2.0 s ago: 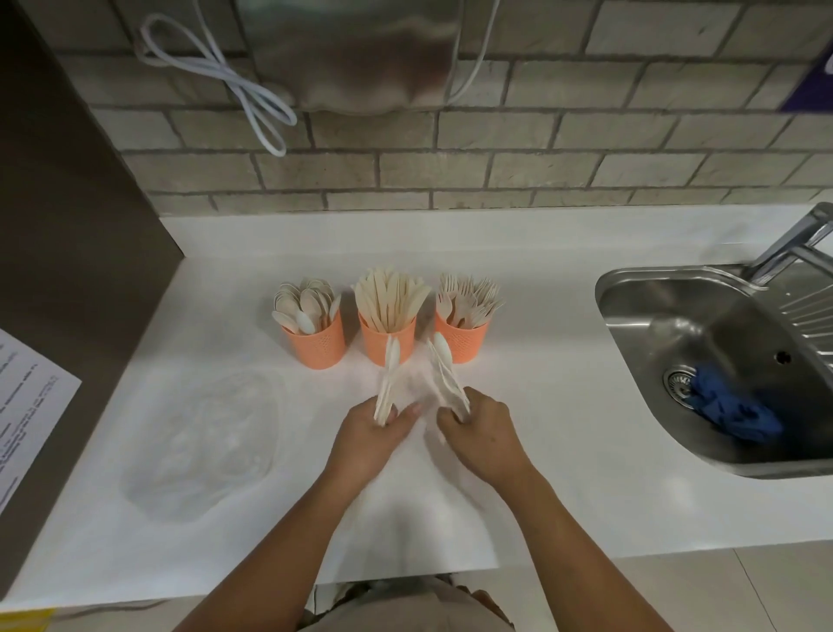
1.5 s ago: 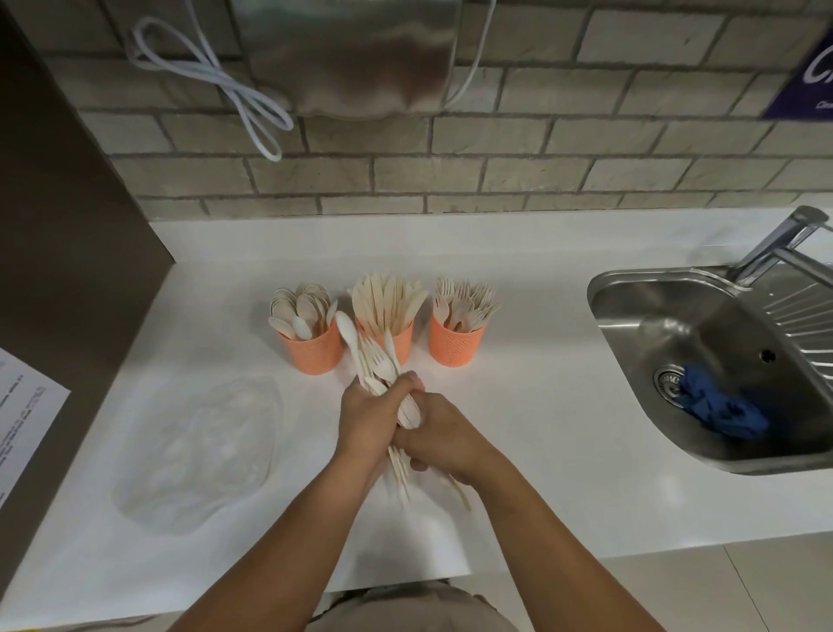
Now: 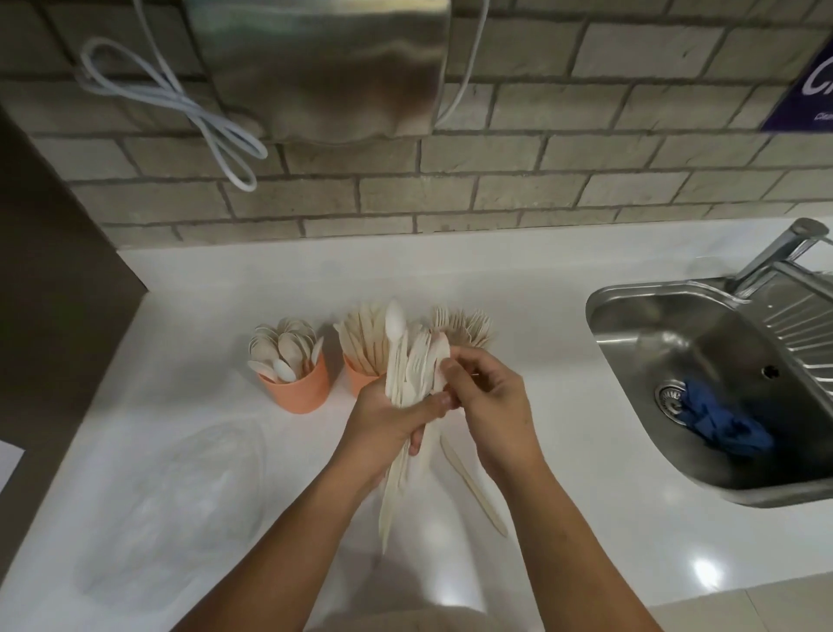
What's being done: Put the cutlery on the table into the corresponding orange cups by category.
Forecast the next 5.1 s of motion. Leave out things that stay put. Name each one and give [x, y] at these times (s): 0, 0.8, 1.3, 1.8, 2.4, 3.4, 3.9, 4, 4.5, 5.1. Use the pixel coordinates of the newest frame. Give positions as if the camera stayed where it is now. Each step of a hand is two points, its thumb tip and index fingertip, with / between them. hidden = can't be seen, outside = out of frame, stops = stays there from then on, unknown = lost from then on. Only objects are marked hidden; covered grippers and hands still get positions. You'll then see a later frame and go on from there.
bundle of disposable cutlery: [407, 397] [417, 376] [387, 390] [382, 414] [322, 470] [270, 432] [262, 402] [261, 403] [262, 416] [232, 433]
cream disposable knife: [474, 486] [463, 464] [459, 454] [411, 478] [341, 506] [304, 377] [349, 337] [349, 339] hidden hidden
white disposable spoon: hidden hidden hidden hidden hidden hidden [279, 392] [278, 393] [281, 412] [298, 299]
left hand: [448, 390]/[446, 380] [454, 394]/[452, 377] [439, 406]/[419, 413] [423, 430]/[430, 427] [364, 480]/[378, 469] [306, 460]/[306, 449] [272, 398]/[302, 405] [260, 393]/[301, 401] [267, 411]/[301, 419] [238, 433]/[273, 438]
right hand: [451, 363]/[442, 352] [451, 402]/[418, 396] [484, 485]/[476, 480] [420, 451]/[420, 469] [349, 438]/[362, 424] [371, 313]/[377, 303] [377, 324]/[374, 308] [382, 333]/[379, 325] [303, 341]/[296, 343] [341, 245]/[332, 248]

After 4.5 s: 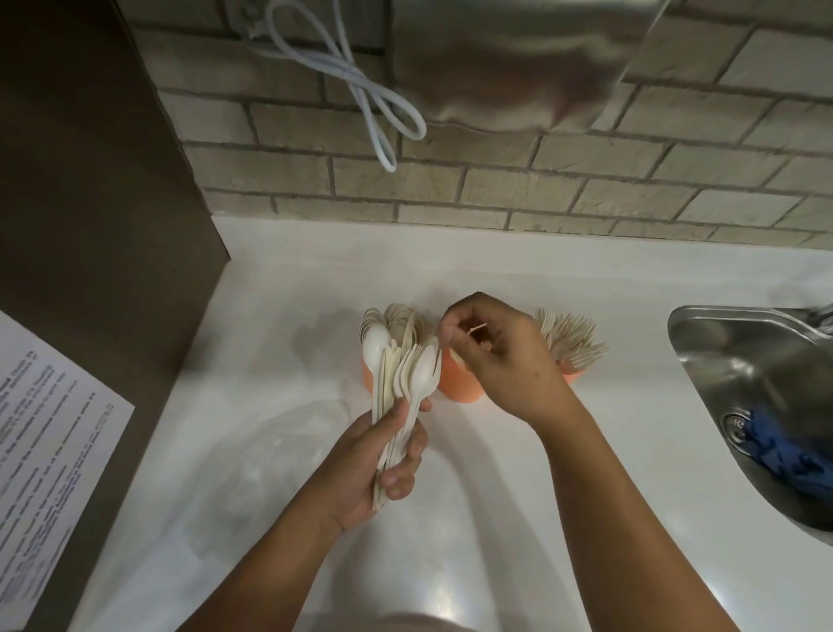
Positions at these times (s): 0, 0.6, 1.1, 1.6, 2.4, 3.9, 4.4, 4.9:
bundle of disposable cutlery: [396, 404] [370, 417] [360, 418] [371, 415] [413, 397] [447, 399] [442, 386] [422, 380]
white disposable spoon: [414, 401] [448, 289] [412, 318] [406, 334] hidden hidden hidden hidden
cream disposable knife: hidden hidden [368, 366] [379, 365] [492, 340] hidden hidden hidden
white disposable spoon: hidden hidden hidden hidden hidden [471, 393] [556, 328] [488, 468]
white disposable spoon: hidden [349, 381] [338, 381] [350, 380] [399, 365] [437, 360] [440, 366] [434, 355]
left hand: [407, 400]/[429, 410] [384, 419]/[404, 427] [372, 420]/[392, 427] [382, 423]/[403, 430] [431, 410]/[450, 411] [466, 401]/[497, 410] [454, 406]/[465, 400] [434, 398]/[413, 360]
right hand: [446, 333]/[441, 334] [503, 240]/[496, 241] [449, 286]/[434, 277] [427, 320]/[392, 311] [507, 318]/[502, 322] [493, 359]/[482, 351] [623, 264]/[615, 262] [443, 341]/[453, 371]

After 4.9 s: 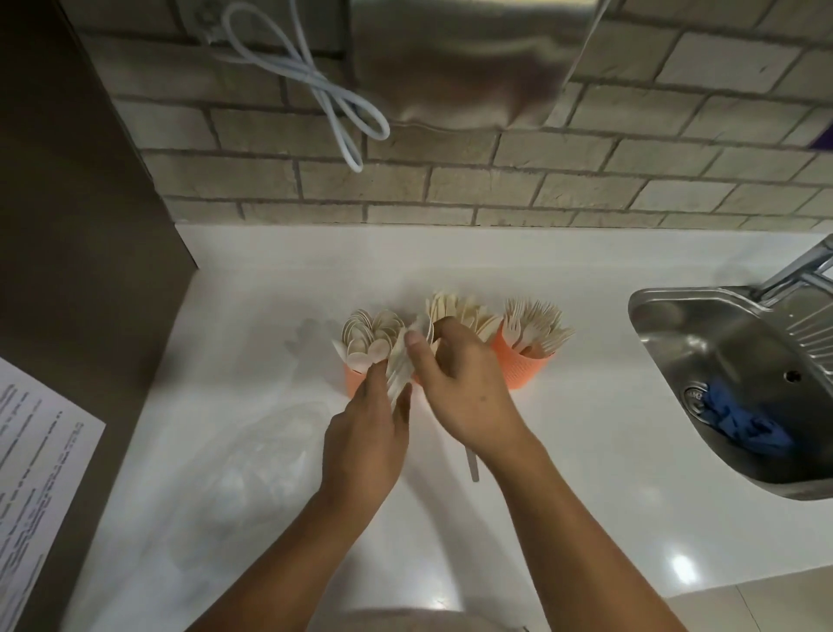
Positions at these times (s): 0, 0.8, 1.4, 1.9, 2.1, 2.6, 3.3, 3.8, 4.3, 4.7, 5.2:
bundle of disposable cutlery: [401, 373] [404, 425] [393, 418] [384, 406] [382, 415] [370, 435] [393, 429] [395, 426] [402, 426] [402, 421] [397, 384]
white disposable spoon: [469, 450] [438, 377] [427, 344] [418, 314] [389, 314] [384, 343] hidden hidden hidden hidden hidden
white disposable spoon: [411, 347] [390, 329] [381, 344] hidden hidden hidden hidden hidden hidden hidden hidden
white disposable fork: hidden hidden hidden hidden hidden [385, 404] [535, 322] [536, 338] hidden hidden hidden
white disposable fork: hidden hidden hidden hidden hidden hidden [403, 418] [406, 415] [439, 402] [515, 356] [505, 336]
cream disposable knife: hidden hidden hidden hidden hidden hidden hidden hidden [429, 400] [487, 355] [473, 338]
left hand: [413, 389]/[391, 354] [410, 439]/[408, 433] [399, 430]/[400, 427] [389, 415]/[403, 417] [376, 409]/[401, 414] [381, 414]/[404, 416] [414, 414]/[431, 419] [410, 403]/[436, 407] [417, 412]/[436, 414] [419, 410]/[437, 413] [419, 388]/[426, 381]
right hand: [419, 333]/[430, 360] [408, 286]/[395, 290] [396, 341]/[382, 334] [430, 268]/[402, 259] [420, 271]/[400, 260] [395, 340]/[392, 341] [584, 302]/[590, 284] [539, 338]/[539, 324] [463, 362]/[454, 363] [551, 311]/[532, 322] [543, 289]/[525, 296]

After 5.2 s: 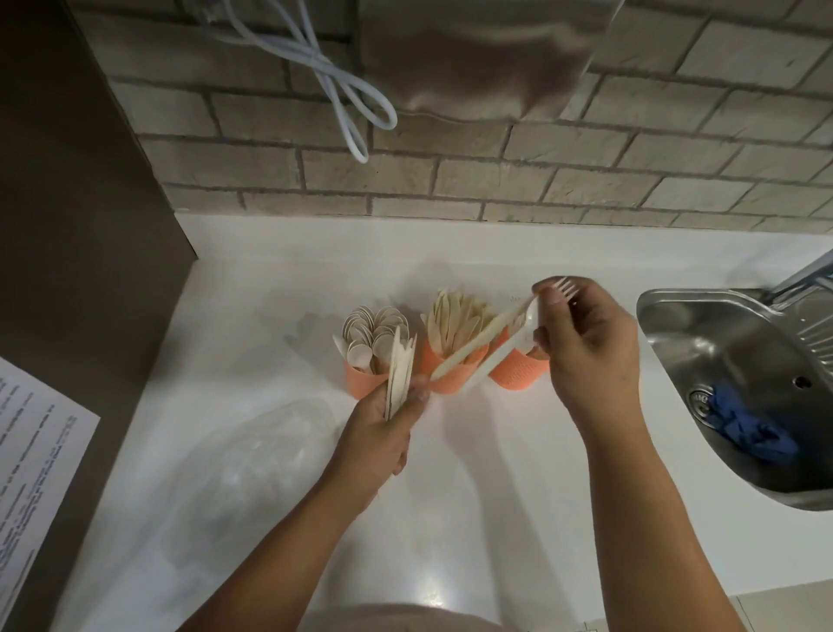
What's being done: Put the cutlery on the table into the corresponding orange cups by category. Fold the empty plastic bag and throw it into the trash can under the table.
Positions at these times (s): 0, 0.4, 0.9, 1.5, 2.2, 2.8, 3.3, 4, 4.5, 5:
bundle of disposable cutlery: [398, 384] [392, 399] [410, 396] [439, 333] [477, 348] [469, 326] hidden hidden hidden hidden
clear plastic bag: [245, 489] [245, 489] [245, 489] [245, 489] [245, 489] [245, 489] [245, 489] [245, 489] [245, 489] [348, 514]
white disposable fork: [513, 339] [500, 359] [571, 321] hidden hidden hidden hidden hidden hidden hidden
left hand: [421, 389]/[428, 382] [395, 384]/[422, 374] [422, 383]/[445, 372] [451, 289]/[466, 308] [480, 370]/[481, 387] [437, 402]/[432, 392] [416, 364]/[378, 300] [405, 360]/[378, 298] [367, 460]/[329, 400] [394, 570]/[353, 524]
right hand: [554, 291]/[535, 297] [525, 320]/[508, 303] [609, 311]/[603, 288] [495, 378]/[465, 371] [480, 320]/[479, 348] [468, 318]/[476, 295] [444, 326]/[452, 302] [449, 334]/[451, 295] [489, 437]/[476, 409] [494, 574]/[488, 510]

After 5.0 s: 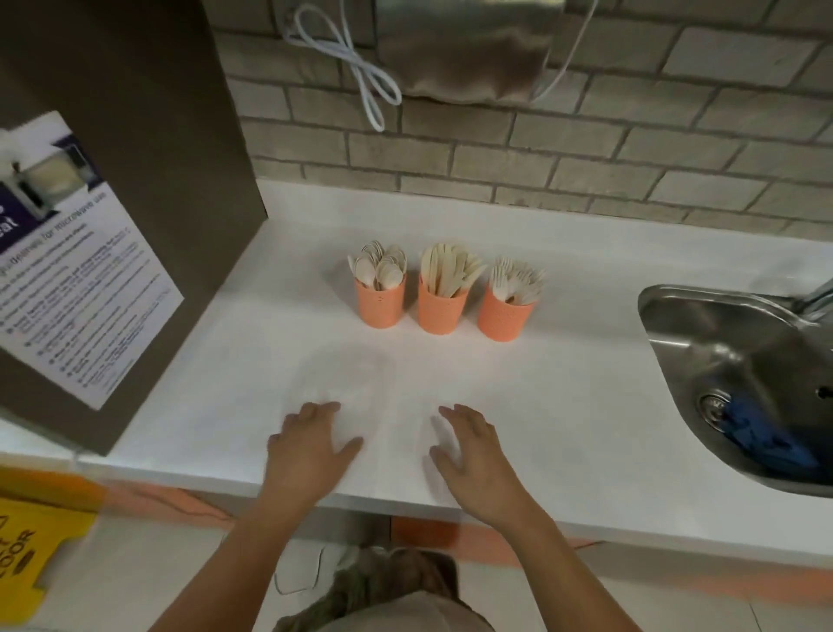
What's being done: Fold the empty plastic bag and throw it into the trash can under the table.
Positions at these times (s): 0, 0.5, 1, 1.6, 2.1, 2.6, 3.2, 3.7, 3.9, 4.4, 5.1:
clear plastic bag: [341, 410] [439, 438] [474, 409] [486, 423] [443, 413] [494, 436] [499, 436] [478, 445] [467, 487] [491, 488] [552, 339]
left hand: [359, 431]/[337, 399] [429, 460]/[377, 412] [471, 453]/[467, 414] [489, 450]/[482, 430] [493, 428]/[508, 406] [498, 448]/[468, 405] [422, 429]/[433, 419] [412, 444]/[418, 446] [418, 456]/[431, 452] [528, 490]/[529, 445] [478, 326]/[527, 328]
right hand: [433, 446]/[442, 406] [507, 477]/[502, 443] [524, 455]/[527, 429] [550, 454]/[538, 420] [498, 485]/[531, 424] [584, 455]/[579, 452] [644, 487]/[632, 432] [614, 510]/[597, 466] [568, 502]/[581, 477] [564, 480]/[543, 452] [760, 376]/[769, 337]

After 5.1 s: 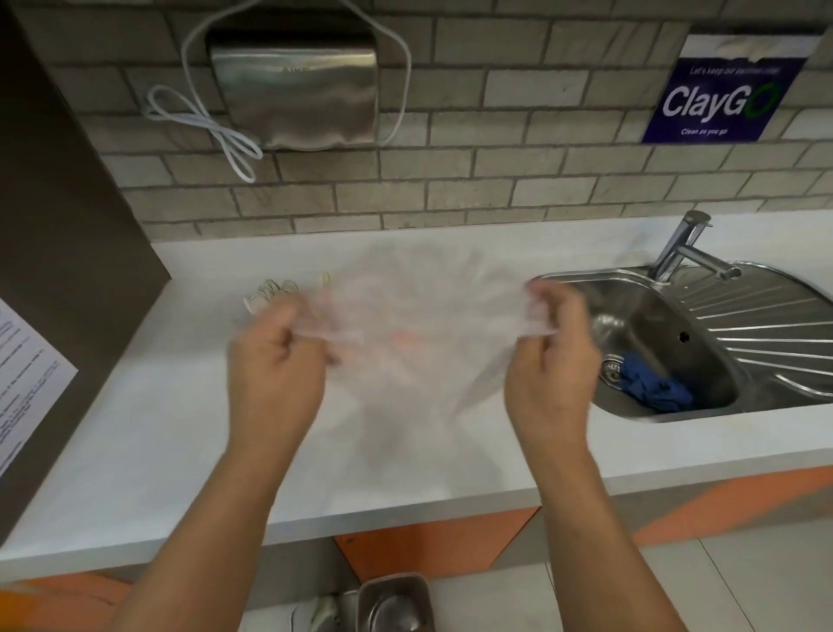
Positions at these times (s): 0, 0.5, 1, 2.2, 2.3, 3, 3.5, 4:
clear plastic bag: [423, 332] [417, 462] [422, 457] [392, 351] [390, 336] [369, 433] [370, 444] [366, 427]
left hand: [314, 326]/[343, 318] [355, 470]/[364, 429] [393, 418]/[388, 385] [253, 354]/[273, 322] [260, 367]/[287, 325] [322, 424]/[310, 380] [362, 425]/[354, 388] [316, 406]/[313, 400]
right hand: [536, 321]/[525, 289] [498, 426]/[469, 403] [452, 414]/[425, 364] [531, 383]/[504, 312] [525, 385]/[493, 319] [424, 412]/[432, 367] [392, 406]/[404, 376] [424, 397]/[419, 394]

